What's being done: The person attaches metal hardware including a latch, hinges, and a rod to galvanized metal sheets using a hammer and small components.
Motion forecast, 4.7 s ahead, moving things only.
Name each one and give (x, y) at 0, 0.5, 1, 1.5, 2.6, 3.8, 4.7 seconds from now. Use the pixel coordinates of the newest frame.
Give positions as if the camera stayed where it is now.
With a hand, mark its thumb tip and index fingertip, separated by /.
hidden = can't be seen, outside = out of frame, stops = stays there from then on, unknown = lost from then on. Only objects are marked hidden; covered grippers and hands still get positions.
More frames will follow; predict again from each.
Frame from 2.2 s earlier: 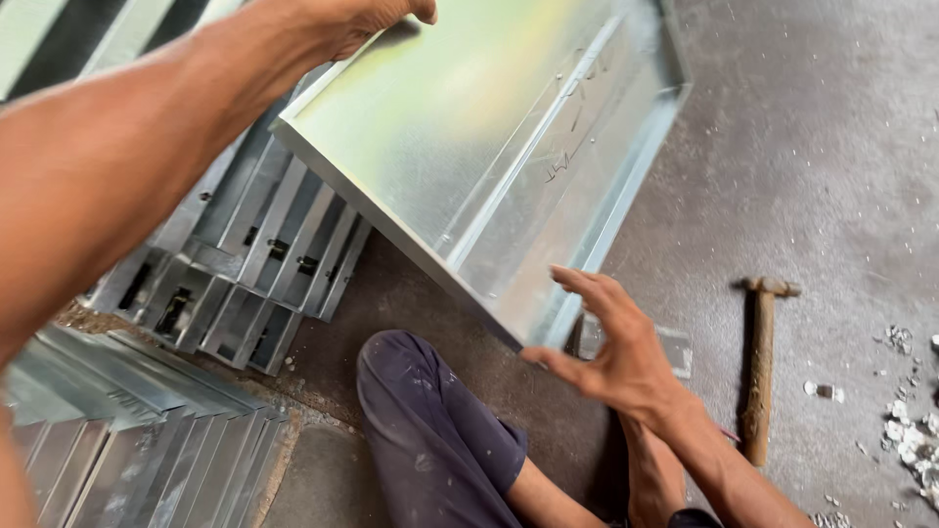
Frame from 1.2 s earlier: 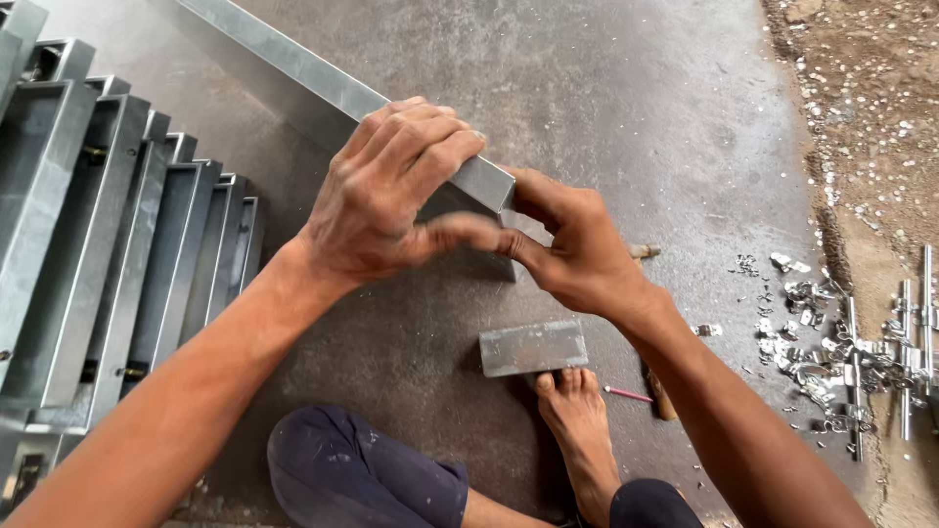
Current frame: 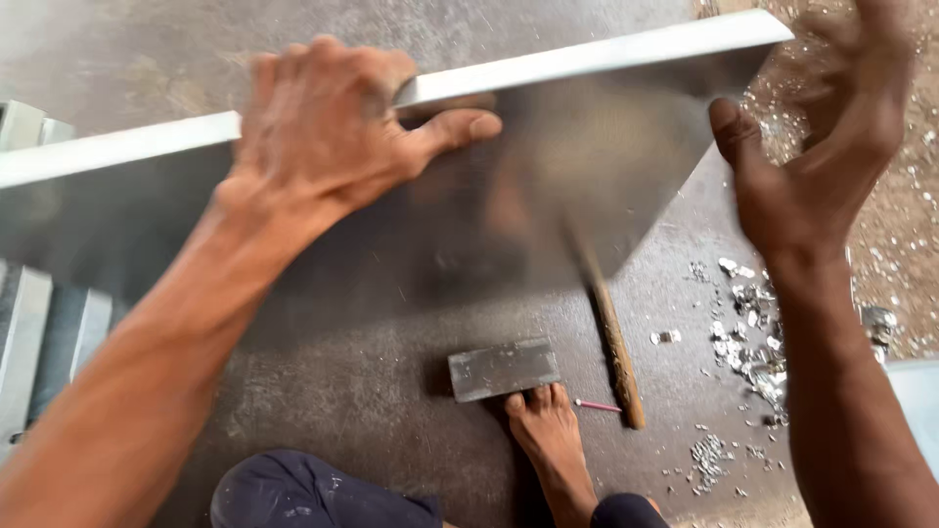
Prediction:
galvanized sheet metal door panel: (425, 198) (396, 221) (391, 238) (434, 225) (456, 160) (518, 238) (502, 237)
left hand: (479, 151)/(372, 146) (582, 142)/(486, 70) (539, 152)/(452, 93) (224, 137)/(162, 176) (402, 249)/(411, 247) (452, 361)/(440, 333) (710, 403)/(708, 402)
right hand: (724, 104)/(774, 81) (607, 37)/(628, 63) (614, 62)/(629, 79) (298, 102)/(387, 129) (539, 232)/(519, 235) (750, 348)/(738, 353) (878, 266)/(869, 266)

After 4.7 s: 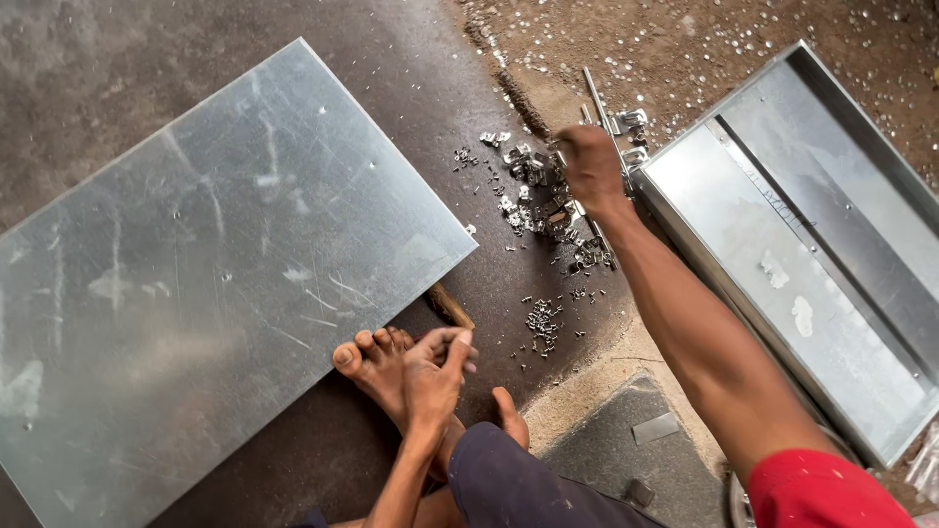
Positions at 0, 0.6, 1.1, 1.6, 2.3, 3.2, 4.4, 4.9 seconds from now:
wooden-handled hammer: (446, 304) (461, 309) (538, 332) (545, 340) (538, 346) (548, 384) stops
steel latch bolt rod with hasp: (562, 204) (562, 204) (562, 204) (562, 204) (562, 204) (560, 222) (569, 262) (557, 290)
small steel latch staple plate: hidden (417, 340) (451, 310) (479, 296) (460, 329) hidden (267, 354) (267, 354)
left hand: (472, 337)/(475, 333) (417, 355)/(402, 335) (441, 321)/(443, 306) (468, 301)/(453, 302) (450, 335)/(450, 318) (378, 464)/(370, 458) (502, 347)/(468, 294) (526, 312)/(543, 306)
right hand: (560, 136)/(555, 137) (472, 331)/(473, 306) (570, 377)/(576, 363) (571, 388)/(571, 384) (571, 392)/(582, 368) (593, 268)/(592, 255) (611, 238)/(620, 226) (553, 318)/(572, 273)

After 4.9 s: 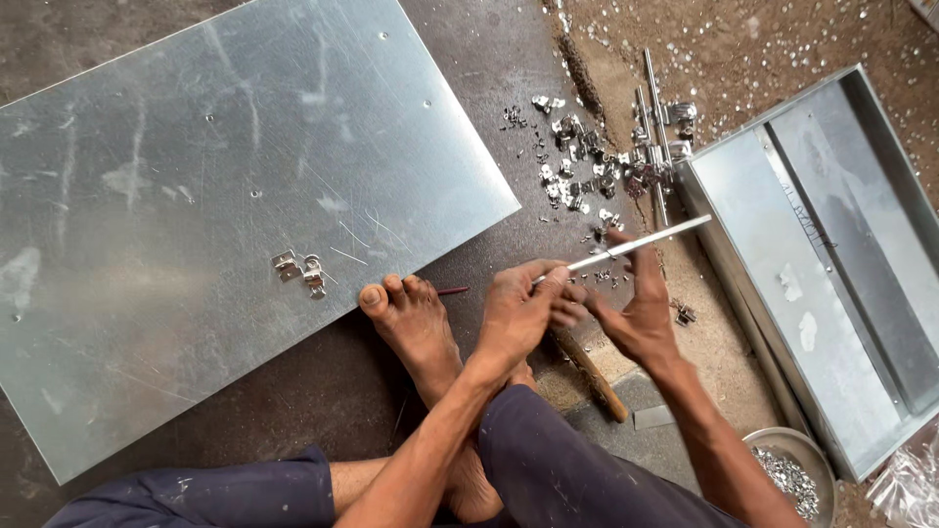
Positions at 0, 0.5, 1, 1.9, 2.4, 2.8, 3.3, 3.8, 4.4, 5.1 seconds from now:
steel latch bolt rod with hasp: (624, 249) (679, 286) (617, 269) (274, 288) (337, 335) (311, 415) (308, 401) (273, 274) (212, 325) (224, 329)
small steel guide bracket: hidden hidden (487, 284) (278, 323) (406, 341) (393, 425) (376, 414) (315, 282) (280, 324) (302, 333)
small steel guide bracket: (314, 276) (314, 276) (314, 276) (314, 276) (314, 289) (306, 293) (337, 341) (349, 237) (297, 279) (261, 297)
small steel latch staple plate: (286, 265) (286, 265) (286, 265) (286, 265) (286, 265) (286, 265) (286, 265) (386, 308) (341, 336) hidden
left hand: (565, 269)/(578, 267) (528, 262)/(491, 210) (455, 319)/(469, 288) (246, 346)/(228, 331) (289, 305)/(291, 281) (275, 313)/(290, 298) (291, 353)/(317, 347) (287, 325)/(291, 314) (268, 427)/(264, 404) (261, 360)/(251, 343)
right hand: (583, 280)/(612, 238) (662, 293)/(644, 282) (616, 296)/(603, 282) (362, 310)/(356, 315) (423, 318)/(427, 340) (382, 386)/(413, 402) (376, 378)/(405, 400) (344, 306)/(323, 297) (301, 346)/(289, 326) (315, 311)/(270, 304)

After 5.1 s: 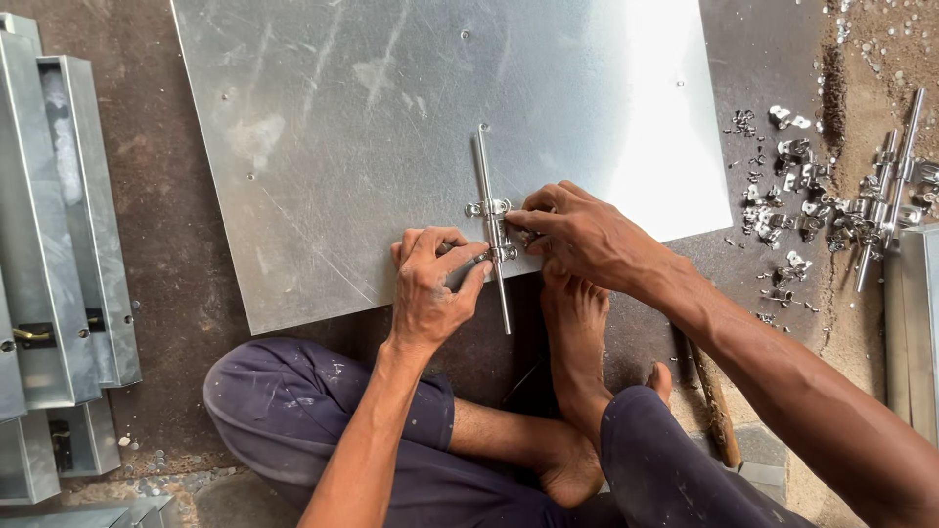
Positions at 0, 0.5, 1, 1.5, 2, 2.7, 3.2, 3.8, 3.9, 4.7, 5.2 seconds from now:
small steel guide bracket: (489, 208) (482, 210) (488, 197) (480, 146) (475, 152) (450, 159) stops
thin red marking pen: hidden hidden hidden hidden (627, 286) (551, 269) (526, 259) (493, 261) (491, 261) (502, 141) (504, 138)
left hand: (487, 269)/(485, 250) (485, 269)/(481, 252) (489, 187)/(468, 168) (489, 223)/(458, 122) (496, 263)/(471, 127) (488, 255)/(467, 129) (489, 251)/(468, 131) stops
right hand: (548, 241)/(510, 219) (549, 245)/(509, 217) (544, 261)/(515, 217) (540, 255)/(512, 216) (629, 301)/(628, 277) (536, 282)/(534, 261) (510, 273)/(507, 253) (482, 280)/(476, 260) (479, 279)/(470, 259) (490, 147)/(490, 138) (494, 144)/(492, 136)

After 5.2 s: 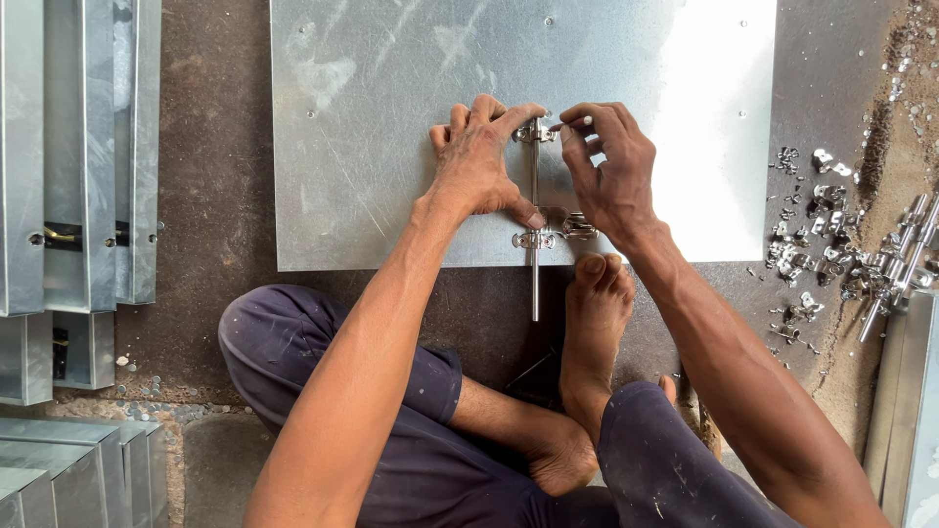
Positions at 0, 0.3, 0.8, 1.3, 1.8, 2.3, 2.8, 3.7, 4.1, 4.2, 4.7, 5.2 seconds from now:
galvanized sheet metal door panel: (522, 106) (522, 106) (522, 106) (522, 106) (522, 106) (522, 106) (522, 106) (522, 106) (522, 106) (522, 106) (505, 118) (540, 83)
steel latch bolt rod with hasp: (536, 219) (536, 219) (536, 219) (536, 219) (521, 217) (529, 219) (529, 219) (532, 215) (510, 295) (503, 327) (514, 328) (514, 328)
small steel guide bracket: (536, 133) (536, 133) (536, 133) (536, 133) (536, 133) (536, 133) (536, 133) (534, 127) (567, 277) (547, 305) (570, 293) (570, 293)
small steel latch staple plate: (578, 226) (578, 226) (578, 226) (578, 226) (578, 226) (578, 226) (578, 226) (578, 226) (581, 227) (640, 273) (666, 256) (690, 240)
thin red marking pen: (571, 125) (547, 133) (612, 129) (617, 242) (576, 243) (612, 244) (617, 243) (657, 299) (665, 295) (669, 293) (681, 286) (697, 277)
left hand: (537, 230)/(541, 114) (538, 230)/(541, 116) (536, 233)/(541, 115) (538, 234)/(544, 112) (483, 199)/(478, 187) (567, 245)/(572, 217) (567, 246)/(571, 223) (533, 190)/(522, 128) (500, 329)/(536, 282) (491, 352)/(526, 308) (437, 258)/(459, 267) (434, 216)/(444, 225)
right hand: (568, 128)/(567, 120) (540, 143)/(539, 128) (599, 146)/(598, 137) (628, 215)/(609, 228) (556, 256)/(550, 243) (604, 251)/(606, 234) (596, 254)/(600, 233) (654, 315)/(670, 290) (600, 249)/(608, 233) (654, 277)/(661, 269) (729, 251)/(715, 254) (783, 214)/(763, 245)

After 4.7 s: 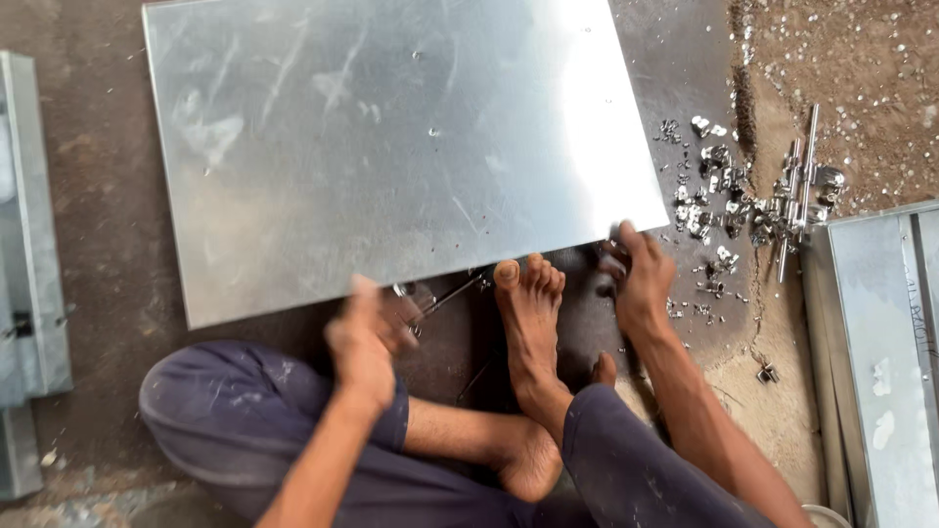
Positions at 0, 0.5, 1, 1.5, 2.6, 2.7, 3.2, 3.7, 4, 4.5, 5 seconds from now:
galvanized sheet metal door panel: (396, 139) (418, 107) (426, 129) (427, 139) stops
wooden-handled hammer: (633, 326) (633, 326) (633, 326) (629, 341) (556, 273) (567, 291) (555, 283) (617, 280) (609, 287) (564, 293) (612, 255)
small steel latch staple plate: (577, 240) (596, 225) hidden hidden hidden hidden hidden hidden hidden hidden hidden
round steel punch: hidden hidden hidden (447, 362) (444, 226) (449, 232) (448, 227) (478, 234) (478, 222) (464, 246) (514, 189)
left hand: (362, 279)/(389, 286) (350, 238)/(365, 247) (381, 280)/(398, 278) (458, 366)/(455, 352) (460, 234)/(459, 223) (457, 242)/(458, 228) (460, 240)/(460, 222) (472, 241)/(482, 229) (479, 232)/(479, 229) (469, 245)/(471, 234) (515, 206)/(519, 193)
right hand: (630, 228)/(621, 234) (664, 188)/(655, 217) (649, 212)/(645, 227) (620, 366)/(650, 352) (611, 341)/(599, 303) (607, 352)/(596, 311) (600, 354)/(596, 306) (653, 364)/(651, 320) (630, 357)/(622, 318) (610, 359)/(602, 332) (626, 328)/(622, 307)

